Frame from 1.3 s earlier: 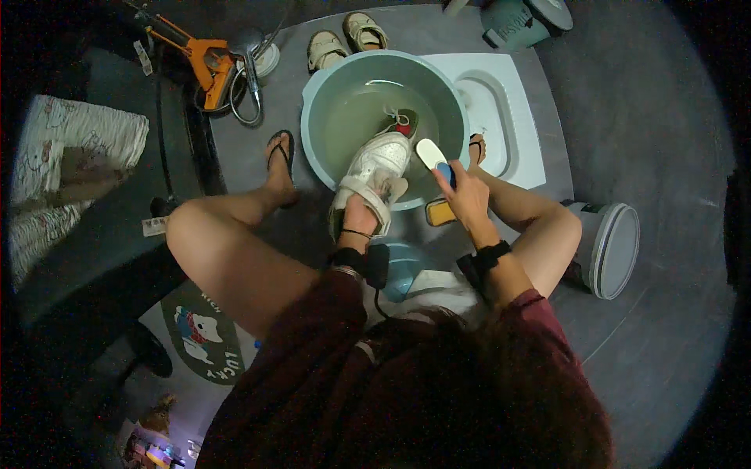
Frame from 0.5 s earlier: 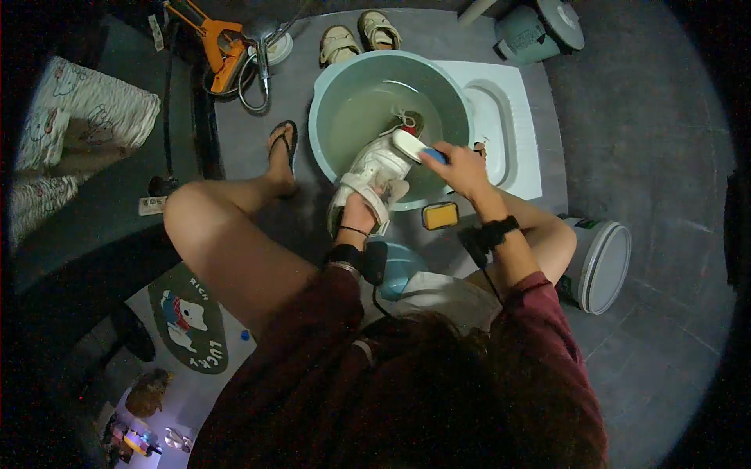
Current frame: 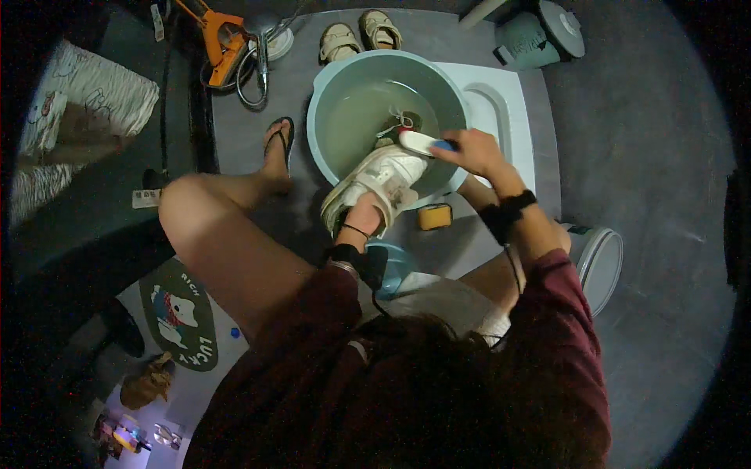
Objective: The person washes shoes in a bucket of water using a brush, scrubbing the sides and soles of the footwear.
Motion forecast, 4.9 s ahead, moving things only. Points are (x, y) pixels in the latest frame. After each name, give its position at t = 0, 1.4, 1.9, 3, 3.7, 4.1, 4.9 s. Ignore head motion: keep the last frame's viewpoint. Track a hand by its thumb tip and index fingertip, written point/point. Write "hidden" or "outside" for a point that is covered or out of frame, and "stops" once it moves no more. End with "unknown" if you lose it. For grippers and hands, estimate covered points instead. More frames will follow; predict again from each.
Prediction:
white sneaker with green stripes: (378, 182) (357, 198) (358, 198) (360, 163) (351, 157) (374, 128) (346, 110)
white and blue scrub brush: (431, 145) (356, 162) (363, 165) (397, 137) (369, 178) (422, 167) (452, 165)
left hand: (379, 183)/(387, 176) (374, 200)/(379, 193) (378, 203)/(383, 198) (367, 178)/(357, 170) (361, 153)/(359, 151) (363, 105)/(370, 107) (314, 90)/(342, 82)
right hand: (430, 146)/(439, 135) (361, 166)/(377, 149) (368, 171)/(376, 153) (399, 138)/(397, 152) (369, 175)/(359, 178) (429, 159)/(415, 165) (455, 159)/(445, 162)

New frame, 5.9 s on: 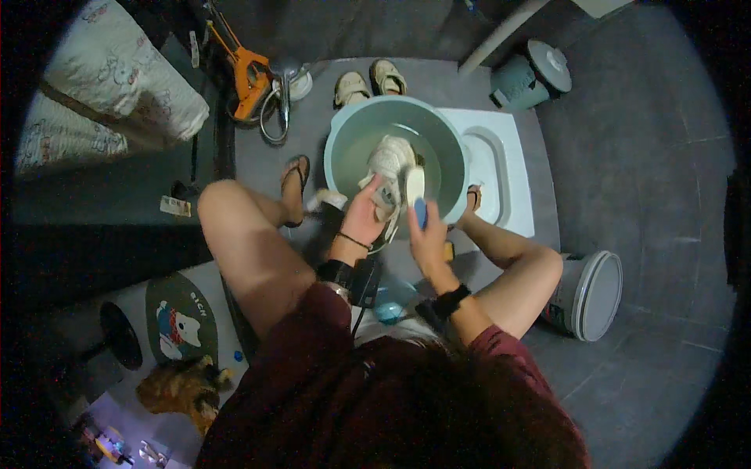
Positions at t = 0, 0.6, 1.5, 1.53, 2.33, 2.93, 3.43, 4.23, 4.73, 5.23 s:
white sneaker with green stripes: (386, 177) (390, 188) (397, 192) (393, 188) (373, 201) (382, 216) (383, 197) (383, 183) stops
white and blue scrub brush: (418, 199) (400, 178) (417, 190) (423, 196) (403, 195) (402, 188) (414, 185) (426, 171) (426, 180) (418, 162)
left hand: (375, 171)/(390, 168) (403, 204)/(405, 179) (402, 210)/(411, 185) (399, 209)/(407, 184) (351, 170)/(374, 168) (365, 174)/(384, 173) (384, 172)/(392, 170) (397, 180)/(393, 172) (395, 178)/(394, 170) (406, 192)/(401, 180)
right hand: (408, 195)/(419, 191) (409, 189)/(426, 186) (416, 197)/(433, 194) (423, 203)/(439, 200) (401, 202)/(413, 197) (401, 194)/(416, 194) (414, 198)/(427, 202) (435, 179)/(446, 189) (435, 204)/(443, 173) (421, 183)/(427, 154)

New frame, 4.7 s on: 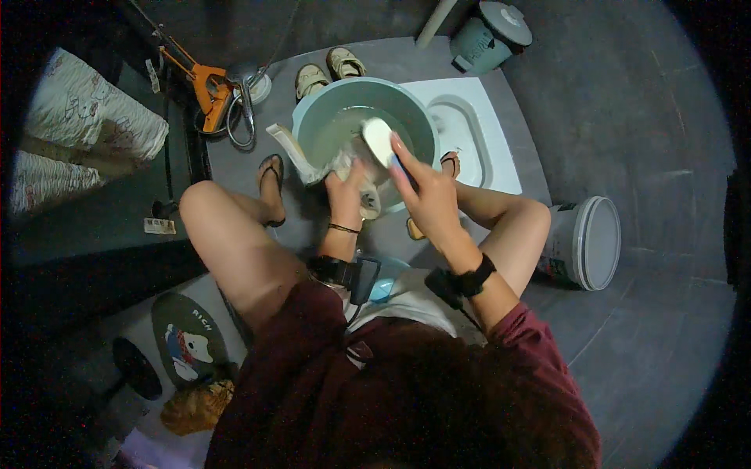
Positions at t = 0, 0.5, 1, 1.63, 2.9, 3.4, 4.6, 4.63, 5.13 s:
white sneaker with green stripes: (350, 165) (352, 170) (343, 160) (343, 184) (338, 182) (336, 176) (324, 124) (326, 120) (322, 126)
white and blue scrub brush: (387, 151) (375, 135) (383, 140) (376, 178) (370, 177) (347, 158) (341, 167) (336, 154) (326, 121)
left hand: (360, 156)/(359, 150) (375, 169)/(369, 159) (361, 153)/(355, 148) (315, 151)/(339, 141) (339, 185)/(339, 171) (304, 165)/(341, 150) (279, 153)/(325, 124) (280, 153)/(326, 124) unknown
right hand: (400, 173)/(403, 141) (382, 155)/(384, 125) (398, 161)/(399, 131) (379, 192)/(381, 163) (367, 185)/(369, 163) (352, 172)/(352, 145) (349, 185)/(350, 149) (343, 170)/(345, 133) (332, 139)/(337, 103)

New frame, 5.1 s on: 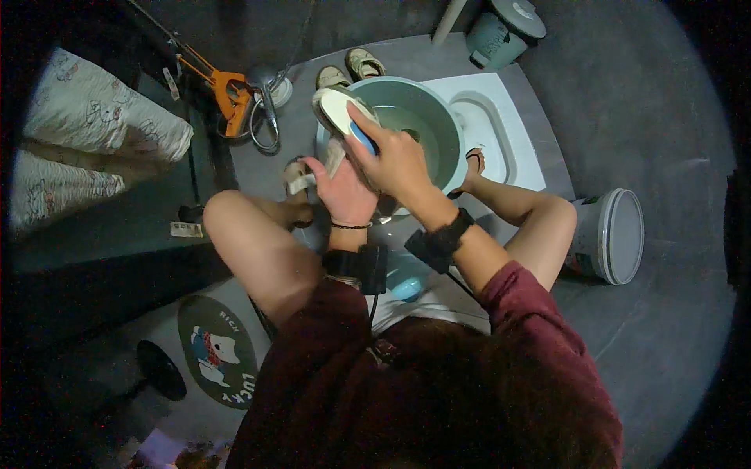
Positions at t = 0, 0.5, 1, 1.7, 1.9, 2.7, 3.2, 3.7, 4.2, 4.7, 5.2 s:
white sneaker with green stripes: (346, 128) (343, 135) (358, 119) (354, 143) (364, 152) (373, 151) (354, 144) (353, 152) (354, 137) (350, 146) (354, 150)
white and blue scrub brush: (350, 123) (396, 165) (365, 136) (394, 169) (416, 166) (433, 179) (387, 154) (366, 129) (352, 146) (371, 179) (382, 198)
right hand: (358, 140)/(359, 105) (398, 181)/(398, 150) (373, 153)/(370, 119) (395, 185)/(398, 151) (414, 179)/(423, 151) (429, 173)/(409, 172) (392, 177)/(394, 142) (371, 146)/(371, 115) (361, 166)/(357, 127) (380, 198)/(372, 162) (391, 216)/(385, 182)

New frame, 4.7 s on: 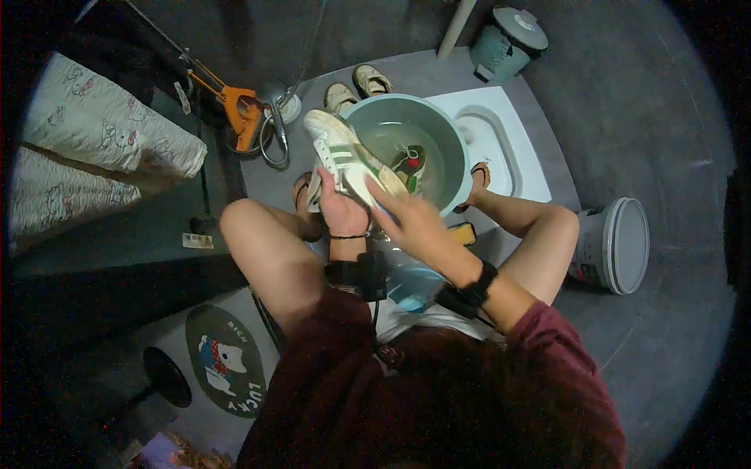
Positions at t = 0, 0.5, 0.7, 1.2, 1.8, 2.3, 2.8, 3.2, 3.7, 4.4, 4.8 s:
white sneaker with green stripes: (351, 161) (355, 164) (356, 154) (358, 161) (340, 145) (331, 145) (328, 157) (327, 151) (347, 149) (364, 157) (353, 177)
white and blue scrub brush: (370, 192) (381, 211) (375, 184) (441, 174) (407, 164) (344, 153) (371, 189) (379, 187) (459, 186) (422, 183) (416, 183)
left hand: (317, 166)/(337, 146) (322, 168)/(341, 146) (329, 163)/(350, 142) (337, 163)/(341, 140) (320, 160)/(362, 142) (299, 168)/(339, 132) (288, 177)/(318, 134) (289, 171)/(313, 132) (321, 158)/(316, 125) (375, 167)/(361, 145) (355, 175)/(352, 175)
right hand: (378, 210)/(371, 176) (390, 228)/(383, 195) (379, 203)/(375, 170) (436, 174)/(437, 170) (379, 176)/(390, 165) (353, 171)/(364, 130) (377, 201)/(384, 162) (386, 201)/(393, 167) (439, 175)/(440, 176) (403, 190)/(406, 183) (415, 189)/(417, 180)

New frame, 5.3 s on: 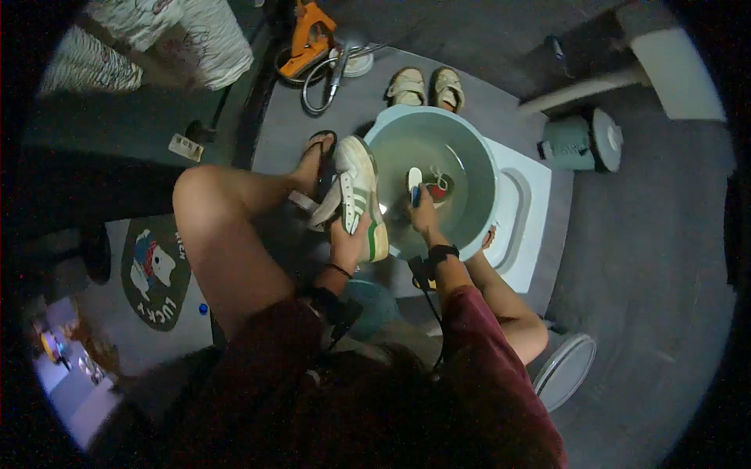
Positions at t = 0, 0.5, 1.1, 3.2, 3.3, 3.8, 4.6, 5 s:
white sneaker with green stripes: (359, 197) (349, 202) (359, 193) (355, 189) (354, 189) (356, 182) (373, 195) (381, 191)
white and blue scrub brush: (415, 190) (411, 206) (398, 222) (404, 170) (402, 168) (387, 193) (468, 185) (451, 215)
left hand: (367, 214)/(363, 213) (355, 201)/(345, 199) (361, 200)/(367, 192) (360, 202)/(358, 190) (360, 199)/(357, 188) (363, 194)/(360, 183) (361, 196)/(368, 183) (367, 207)/(373, 178)
right hand: (405, 202)/(421, 182) (411, 217)/(412, 194) (404, 235)/(402, 209) (409, 182)/(399, 161) (409, 184)/(400, 161) (393, 221)/(388, 184) (466, 196)/(468, 166) (458, 230)/(459, 203)

